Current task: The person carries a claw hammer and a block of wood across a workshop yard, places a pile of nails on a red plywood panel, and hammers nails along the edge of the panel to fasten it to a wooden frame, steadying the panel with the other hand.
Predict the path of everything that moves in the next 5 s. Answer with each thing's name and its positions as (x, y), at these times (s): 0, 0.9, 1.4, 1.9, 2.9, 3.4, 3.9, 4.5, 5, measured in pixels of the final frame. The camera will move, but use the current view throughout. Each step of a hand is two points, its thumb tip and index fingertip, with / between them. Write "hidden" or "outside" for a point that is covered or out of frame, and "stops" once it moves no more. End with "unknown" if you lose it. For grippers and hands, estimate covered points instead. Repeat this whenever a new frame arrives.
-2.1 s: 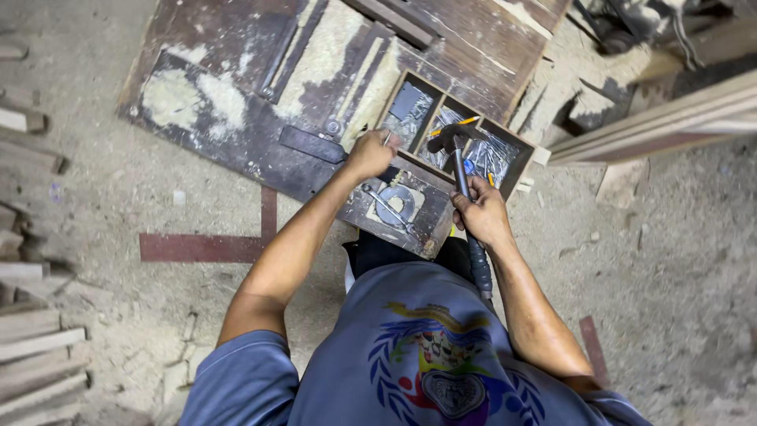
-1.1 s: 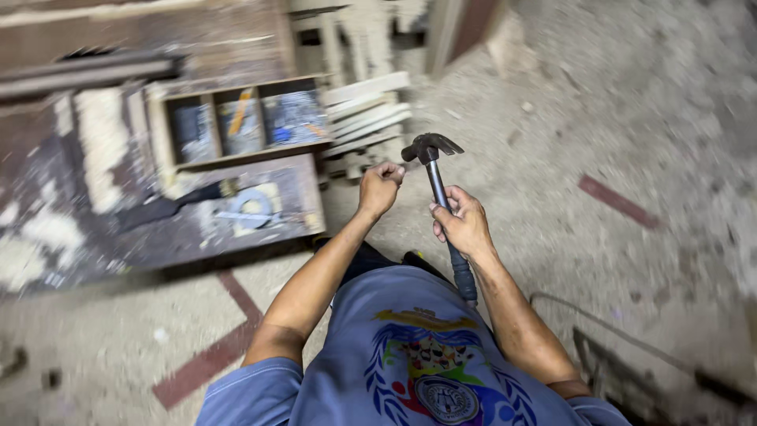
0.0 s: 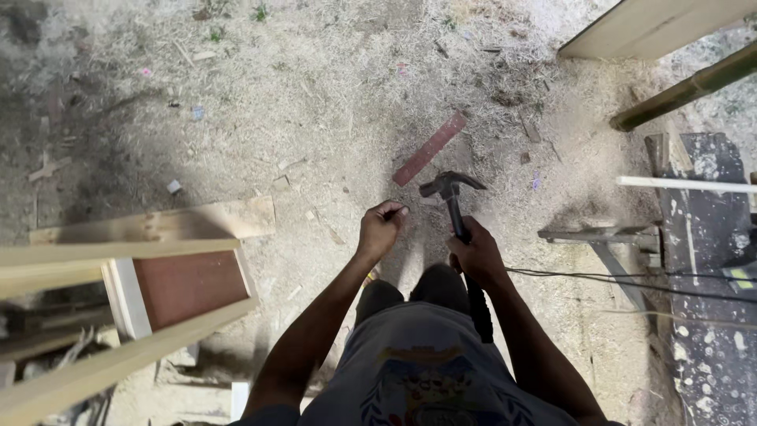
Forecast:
claw hammer: (461, 234) outside outside outside outside outside outside outside outside
left hand: (405, 212)/(406, 214) outside outside outside outside outside outside outside outside
right hand: (449, 239)/(452, 235) outside outside outside outside outside outside outside outside

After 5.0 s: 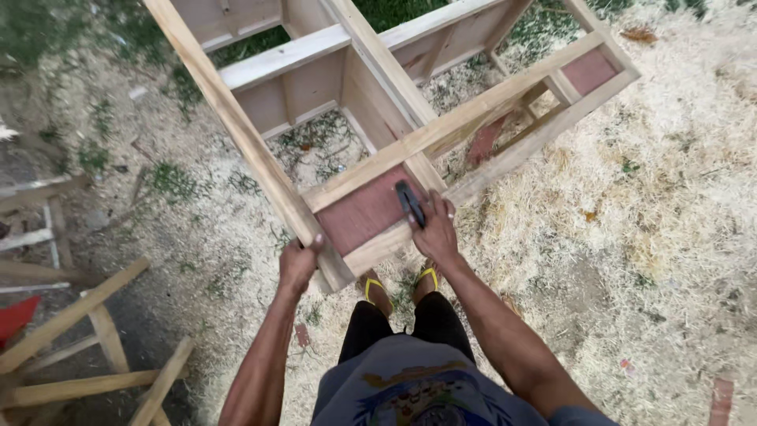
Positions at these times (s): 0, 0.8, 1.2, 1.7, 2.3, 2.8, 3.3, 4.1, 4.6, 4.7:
claw hammer: (412, 207) (522, 150) (583, 106) outside outside outside outside outside (753, 297) (715, 386)
wooden cabinet frame: (396, 106) (504, 33) outside outside outside outside outside outside outside outside
left hand: (321, 237)/(313, 239) (401, 147)/(389, 179) (498, 75)/(464, 116) outside outside outside outside outside (722, 350)/(703, 360) outside
right hand: (410, 218)/(418, 197) (508, 152)/(513, 150) (578, 121)/(571, 116) outside outside outside outside outside (752, 326)/(728, 321) (722, 413)/(699, 405)

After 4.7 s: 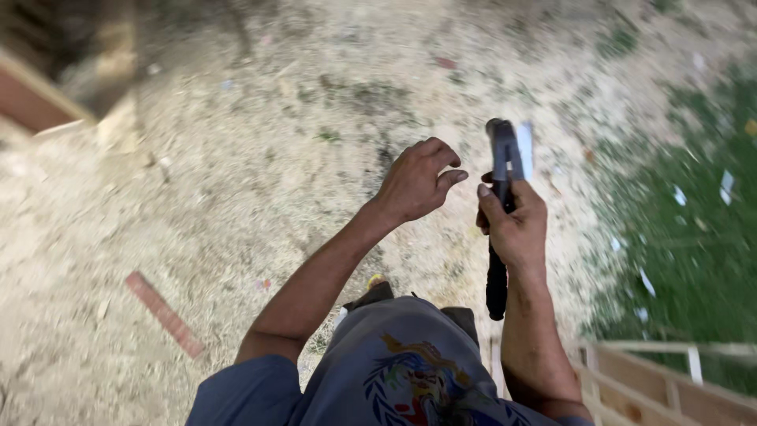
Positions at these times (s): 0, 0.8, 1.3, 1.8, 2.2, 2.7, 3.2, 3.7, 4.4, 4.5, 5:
claw hammer: (503, 195) outside outside outside outside outside outside outside outside outside outside
left hand: (463, 177)/(455, 168) outside outside outside outside outside outside outside outside outside outside
right hand: (481, 188)/(485, 183) outside outside outside outside outside outside outside outside outside outside

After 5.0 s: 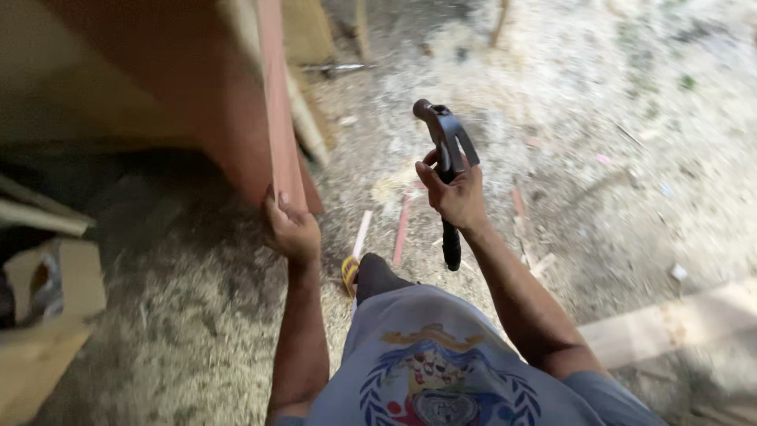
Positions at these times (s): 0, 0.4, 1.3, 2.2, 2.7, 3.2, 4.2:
claw hammer: (448, 168) (608, 174) outside outside outside outside outside
red plywood panel: (279, 118) (485, 103) outside outside outside outside outside
left hand: (282, 198)/(275, 189) (472, 96)/(469, 90) outside outside outside outside outside
right hand: (420, 165)/(427, 165) (584, 158)/(588, 161) outside outside outside outside outside

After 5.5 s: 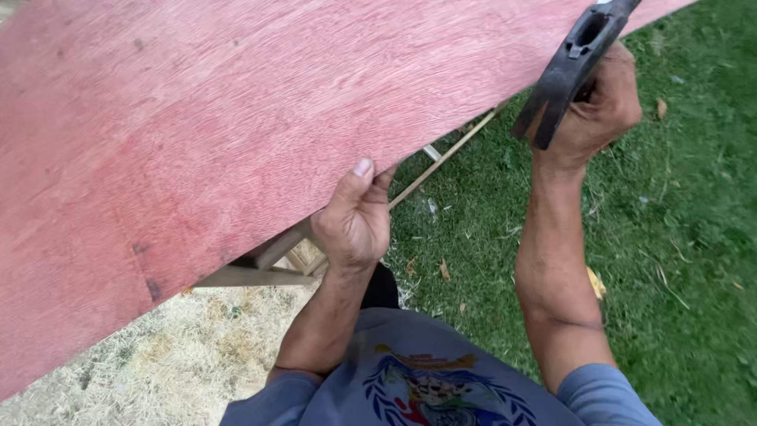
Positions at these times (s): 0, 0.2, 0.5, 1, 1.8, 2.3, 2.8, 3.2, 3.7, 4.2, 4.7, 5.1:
claw hammer: (574, 73) (576, 35) outside outside (347, 203) (69, 389) outside outside outside outside outside outside
red plywood panel: (237, 118) (263, 102) (264, 47) (329, 17) (290, 76) stops
left hand: (360, 173)/(356, 155) (402, 123)/(392, 102) (438, 23)/(441, 13) outside/(454, 1) (304, 241)/(309, 227) (132, 407)/(164, 363) outside outside outside outside outside outside
right hand: (558, 53)/(576, 46) outside/(580, 1) outside outside (337, 223)/(323, 221) (28, 421)/(27, 420) outside outside outside outside outside outside

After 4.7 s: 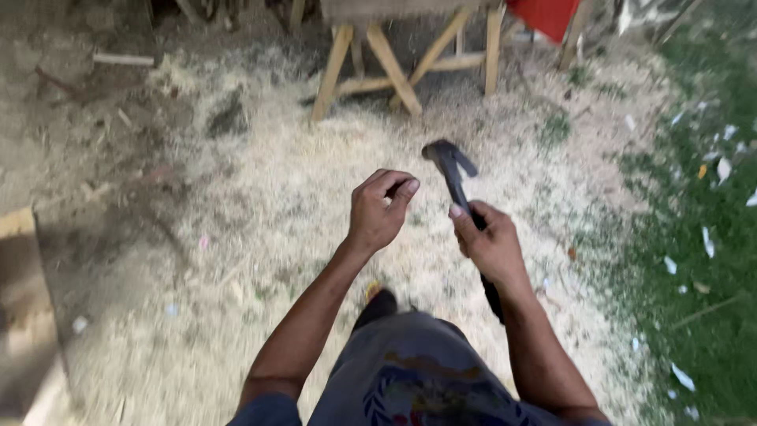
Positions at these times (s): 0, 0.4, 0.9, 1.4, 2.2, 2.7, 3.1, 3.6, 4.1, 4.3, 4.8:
claw hammer: (462, 207) (453, 56) outside outside (622, 360) outside outside outside hidden hidden outside
clump of nails: hidden hidden outside outside (668, 289) outside outside outside outside hidden hidden
left hand: (413, 182)/(414, 180) outside outside outside (657, 299)/(659, 298) outside outside outside unknown
right hand: (452, 208)/(454, 226) (443, 59)/(442, 78) outside outside (628, 358)/(611, 347) outside outside outside outside outside outside

